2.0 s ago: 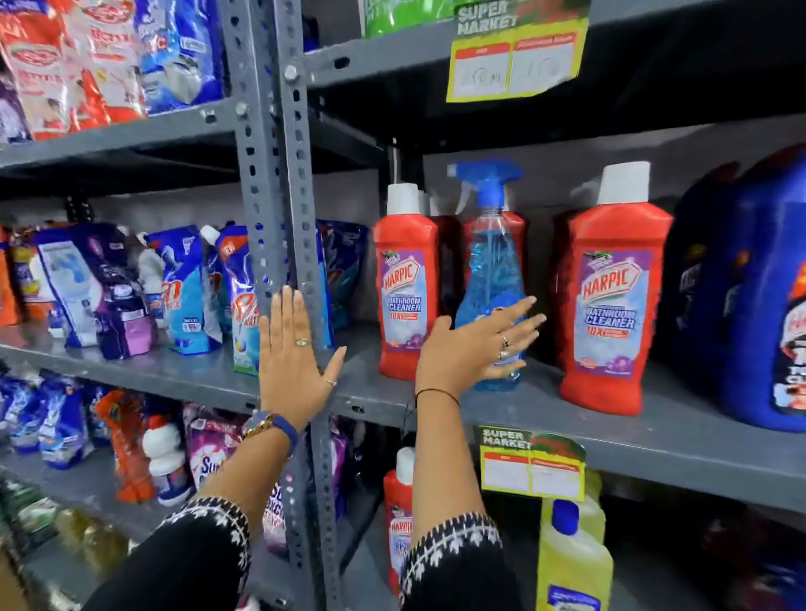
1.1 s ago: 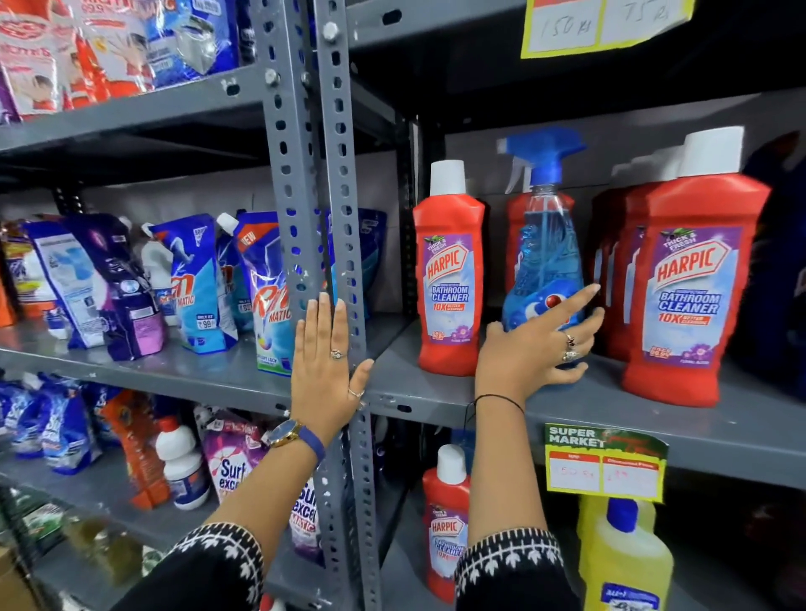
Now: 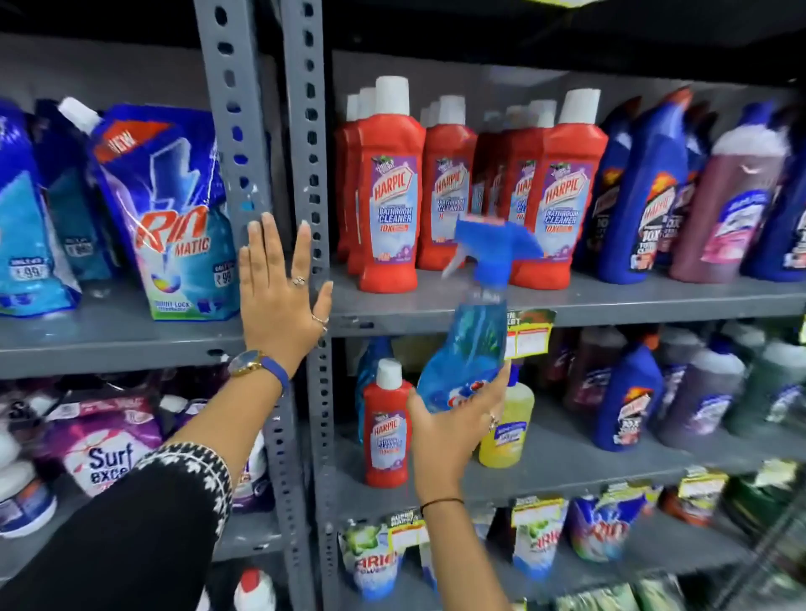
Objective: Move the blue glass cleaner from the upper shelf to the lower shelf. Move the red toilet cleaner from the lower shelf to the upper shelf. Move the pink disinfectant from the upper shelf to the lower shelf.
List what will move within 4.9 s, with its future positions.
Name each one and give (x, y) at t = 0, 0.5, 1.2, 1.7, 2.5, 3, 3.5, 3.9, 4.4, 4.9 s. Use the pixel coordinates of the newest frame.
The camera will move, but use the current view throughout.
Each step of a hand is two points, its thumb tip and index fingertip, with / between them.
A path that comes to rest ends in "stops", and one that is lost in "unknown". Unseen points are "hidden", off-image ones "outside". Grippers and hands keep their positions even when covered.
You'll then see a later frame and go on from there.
blue glass cleaner spray bottle: (471, 343) (444, 408) (427, 400) (422, 410) (400, 397) (400, 397) (400, 397) (400, 397) (400, 397) (433, 406)
red Harpic cleaner bottle: (387, 426) (387, 426) (387, 426) (387, 426) (380, 420) (423, 219) (477, 185) (469, 189) stops
right hand: (410, 389)/(502, 359) (416, 451)/(478, 423) (409, 447)/(461, 419) (414, 471)/(457, 448) (346, 442)/(394, 415) (367, 265)/(471, 233) (432, 214)/(508, 198) (435, 221)/(504, 203) (353, 366)/(413, 333) (406, 428)/(466, 416)

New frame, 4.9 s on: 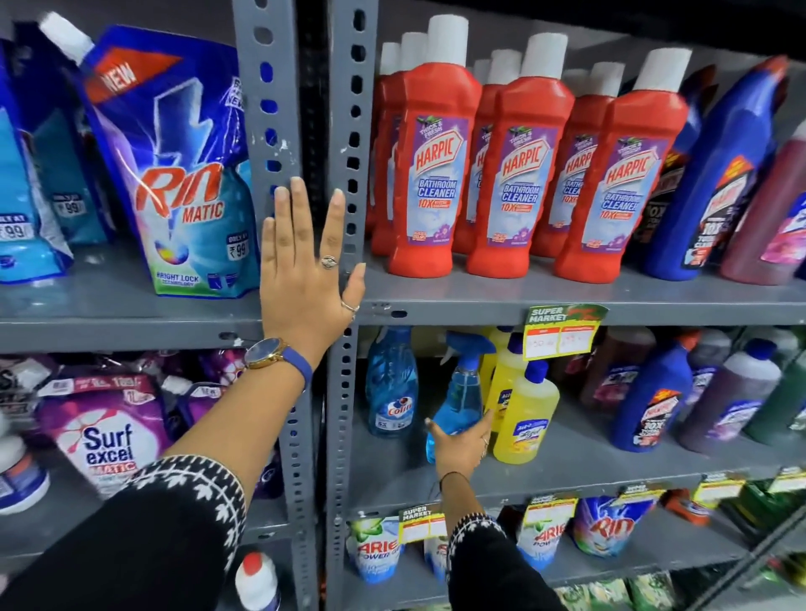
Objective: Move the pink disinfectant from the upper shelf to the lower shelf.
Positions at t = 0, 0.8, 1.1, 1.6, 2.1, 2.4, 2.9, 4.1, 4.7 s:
blue glass cleaner spray bottle: (460, 403) (395, 404) (393, 401) (404, 411) stops
pink Lizol disinfectant bottle: (774, 214) (774, 214) (774, 214) (774, 214) (774, 214) (774, 214) outside outside (664, 399)
left hand: (355, 248)/(327, 186) (355, 250)/(329, 186) (357, 251)/(331, 189) (354, 252)/(332, 182) (576, 260)/(554, 197) (720, 261)/(724, 197) (706, 279)/(686, 220) (696, 279)/(685, 219) (687, 280)/(688, 222)
right hand: (422, 421)/(485, 410) (363, 429)/(413, 416) (363, 432)/(416, 418) (417, 433)/(470, 391) (610, 442)/(658, 403) (745, 385)/(799, 353) (765, 227)/outside (718, 383)/(797, 358) (585, 437)/(626, 401)

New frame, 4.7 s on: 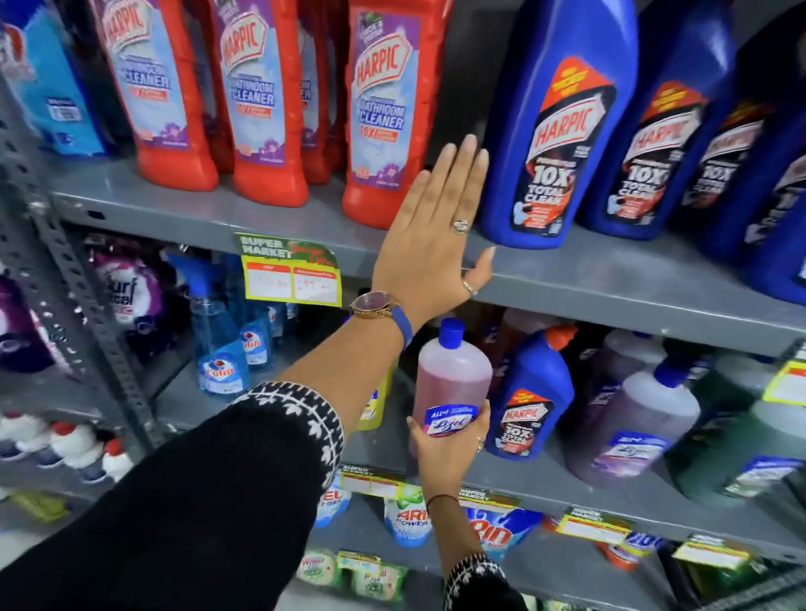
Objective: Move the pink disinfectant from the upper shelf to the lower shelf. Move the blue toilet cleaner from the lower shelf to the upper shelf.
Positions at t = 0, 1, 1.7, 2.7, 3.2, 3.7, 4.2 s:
blue Harpic toilet cleaner bottle: (529, 397) (531, 388) (550, 432) (779, 104) (719, 119) (718, 126) (718, 126)
right hand: (403, 418)/(480, 394) (487, 399)/(566, 411) (494, 445)/(585, 440) (675, 135)/outside (634, 151)/(775, 155) (461, 348)/(550, 321) (411, 363)/(475, 341)

